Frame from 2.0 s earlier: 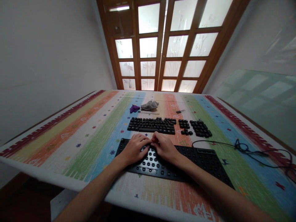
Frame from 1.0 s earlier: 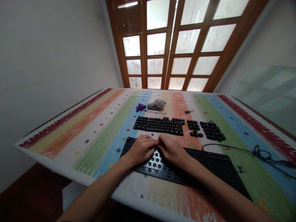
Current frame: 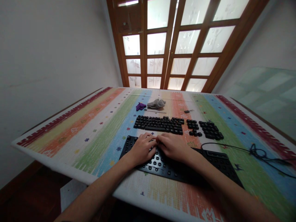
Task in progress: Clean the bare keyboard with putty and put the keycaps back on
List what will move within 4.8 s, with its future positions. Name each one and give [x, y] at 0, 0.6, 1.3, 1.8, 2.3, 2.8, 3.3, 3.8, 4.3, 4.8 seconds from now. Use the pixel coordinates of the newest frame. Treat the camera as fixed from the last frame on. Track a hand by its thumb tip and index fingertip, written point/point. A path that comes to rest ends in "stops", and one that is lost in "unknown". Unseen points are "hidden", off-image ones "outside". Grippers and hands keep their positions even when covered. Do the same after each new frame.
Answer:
black keycap 2: [164, 117] [164, 117] [164, 117] [163, 116] [163, 115] [158, 126] [161, 142] stops
right hand: [160, 145]/[157, 144] [168, 119]/[166, 120] [167, 116]/[164, 117] [165, 116]/[162, 117] [164, 116]/[162, 116] [159, 127]/[161, 126] [162, 143]/[166, 141] [162, 142]/[166, 140] [164, 144]/[163, 145] [162, 143]/[160, 145]

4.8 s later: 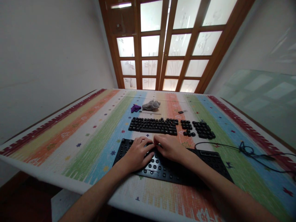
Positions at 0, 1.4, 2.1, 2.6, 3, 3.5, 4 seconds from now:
black keycap 3: [162, 119] [162, 119] [161, 118] [160, 117] [158, 138] [160, 145] [161, 145]
left hand: [154, 154]/[157, 147] [156, 155]/[158, 149] [156, 156]/[159, 148] [156, 156]/[159, 147] [155, 155]/[160, 147] [155, 155]/[160, 147] [155, 156]/[163, 146]
right hand: [158, 145]/[155, 147] [165, 118]/[162, 118] [162, 117]/[162, 118] [160, 116]/[159, 116] [159, 136]/[159, 136] [162, 144]/[162, 144] [163, 145]/[163, 145]

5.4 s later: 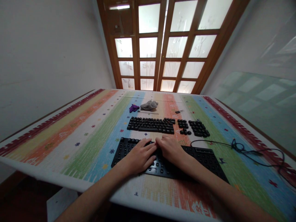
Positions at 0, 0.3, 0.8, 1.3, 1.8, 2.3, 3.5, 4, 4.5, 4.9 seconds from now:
black keycap 4: [165, 119] [165, 119] [165, 119] [165, 118] [164, 118] [163, 115] [164, 141] [166, 143] stops
left hand: [155, 158]/[160, 147] [156, 160]/[160, 147] [157, 160]/[159, 150] [157, 160]/[159, 150] [157, 160]/[160, 150] [157, 160]/[159, 150] [162, 145]/[161, 143] [164, 145]/[163, 145] [164, 147]/[167, 144] [166, 150]/[168, 149]
right hand: [163, 145]/[158, 146] [162, 144]/[158, 145] [168, 123]/[166, 123] [166, 117]/[166, 117] [164, 117]/[164, 118] [165, 116]/[163, 116] [164, 141]/[163, 142] [166, 143]/[165, 142] stops

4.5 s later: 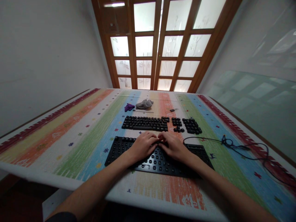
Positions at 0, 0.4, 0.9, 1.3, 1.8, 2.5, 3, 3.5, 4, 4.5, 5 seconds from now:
black keycap 5: [162, 118] [162, 118] [162, 118] [162, 118] [162, 117] [161, 126] [161, 141] [161, 142] [160, 141] [160, 143] hidden
left hand: [157, 145]/[160, 141] [159, 147]/[161, 146] [161, 147]/[160, 148] [161, 148]/[159, 149] [161, 152]/[161, 145] [161, 154]/[162, 143] [162, 154]/[162, 144] [163, 154]/[163, 143] [165, 155]/[163, 145] [167, 158]/[164, 144] [167, 159]/[165, 144]
right hand: [161, 144]/[158, 141] [160, 143]/[159, 140] [164, 129]/[161, 130] [164, 117]/[163, 118] [163, 117]/[162, 118] [161, 126]/[162, 126] [162, 141]/[163, 140] [163, 141]/[164, 144] [163, 142]/[162, 145] [164, 143]/[163, 145] [167, 125]/[167, 128]

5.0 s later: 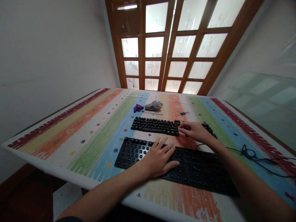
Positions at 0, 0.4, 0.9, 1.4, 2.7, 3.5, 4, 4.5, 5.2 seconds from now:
black keycap 6: [176, 121] [176, 121] [175, 121] [176, 132] [180, 148] hidden hidden hidden hidden
left hand: [180, 166]/[176, 149] [181, 167]/[177, 151] [179, 169]/[177, 151] [179, 171]/[176, 155] [182, 169]/[181, 151] [181, 172]/[181, 152] [182, 170]/[181, 151] [181, 170]/[182, 153] [180, 170]/[181, 154]
right hand: [178, 129]/[179, 131] [178, 120]/[177, 121] [175, 120]/[174, 120] [176, 131]/[176, 129] [180, 149]/[181, 149] [182, 123]/[177, 122] [181, 121]/[176, 122] [179, 121]/[176, 122] [178, 120]/[176, 121]

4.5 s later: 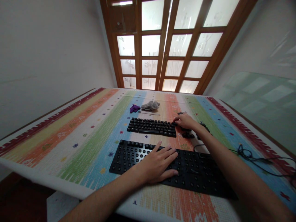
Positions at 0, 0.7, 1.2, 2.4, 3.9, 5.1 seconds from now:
black keycap 7: [174, 122] [175, 121] [177, 129] [181, 150] stops
right hand: [176, 121]/[173, 123] [175, 120]/[173, 121] [177, 130]/[174, 131] [181, 150]/[178, 151] [183, 151]/[183, 154] [183, 153]/[182, 157]

